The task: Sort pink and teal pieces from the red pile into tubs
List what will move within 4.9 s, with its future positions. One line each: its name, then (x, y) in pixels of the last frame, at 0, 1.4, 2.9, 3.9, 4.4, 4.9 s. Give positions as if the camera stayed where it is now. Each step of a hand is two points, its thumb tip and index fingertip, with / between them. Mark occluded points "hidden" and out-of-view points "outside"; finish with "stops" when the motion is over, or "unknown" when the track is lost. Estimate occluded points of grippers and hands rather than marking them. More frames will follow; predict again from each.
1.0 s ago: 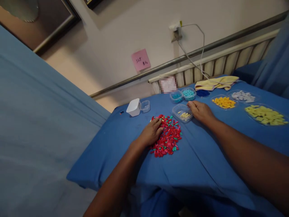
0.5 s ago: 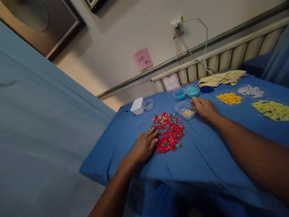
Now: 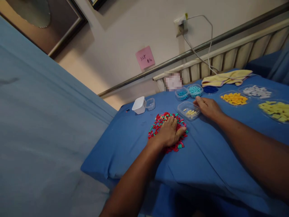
left hand: (187, 128)/(177, 119) (161, 139)/(159, 130) (163, 125)/(164, 126) (181, 109)/(180, 109) (173, 118)/(176, 119) (172, 113)/(174, 112)

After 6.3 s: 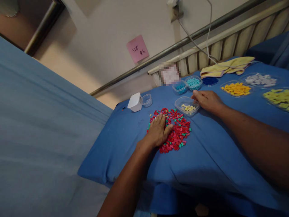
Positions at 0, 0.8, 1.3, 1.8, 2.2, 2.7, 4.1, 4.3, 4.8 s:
left hand: (173, 125)/(165, 116) (162, 120)/(164, 120) (162, 122)/(163, 122) (165, 120)/(167, 119) (162, 123)/(166, 120) (176, 104)/(178, 102) (156, 119)/(159, 117) (158, 117)/(161, 117) (159, 119)/(161, 118)

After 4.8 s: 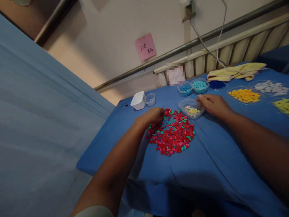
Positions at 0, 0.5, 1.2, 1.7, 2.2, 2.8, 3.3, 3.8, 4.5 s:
left hand: (162, 118)/(163, 118) (160, 120)/(161, 119) (169, 108)/(171, 108) (168, 115)/(170, 114) (169, 112)/(171, 109) (154, 114)/(156, 114) (154, 116)/(156, 116) (181, 101)/(184, 97) (195, 141)/(185, 124)

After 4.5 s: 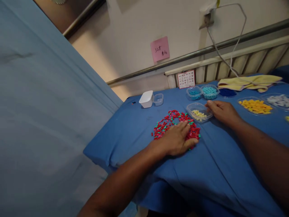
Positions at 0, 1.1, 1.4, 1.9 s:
left hand: (200, 142)/(191, 125) (179, 116)/(175, 114) (201, 134)/(191, 120) (168, 129)/(163, 120)
right hand: (208, 102)/(204, 107) (204, 105)/(204, 106) (203, 107)/(203, 104) (206, 103)/(206, 104)

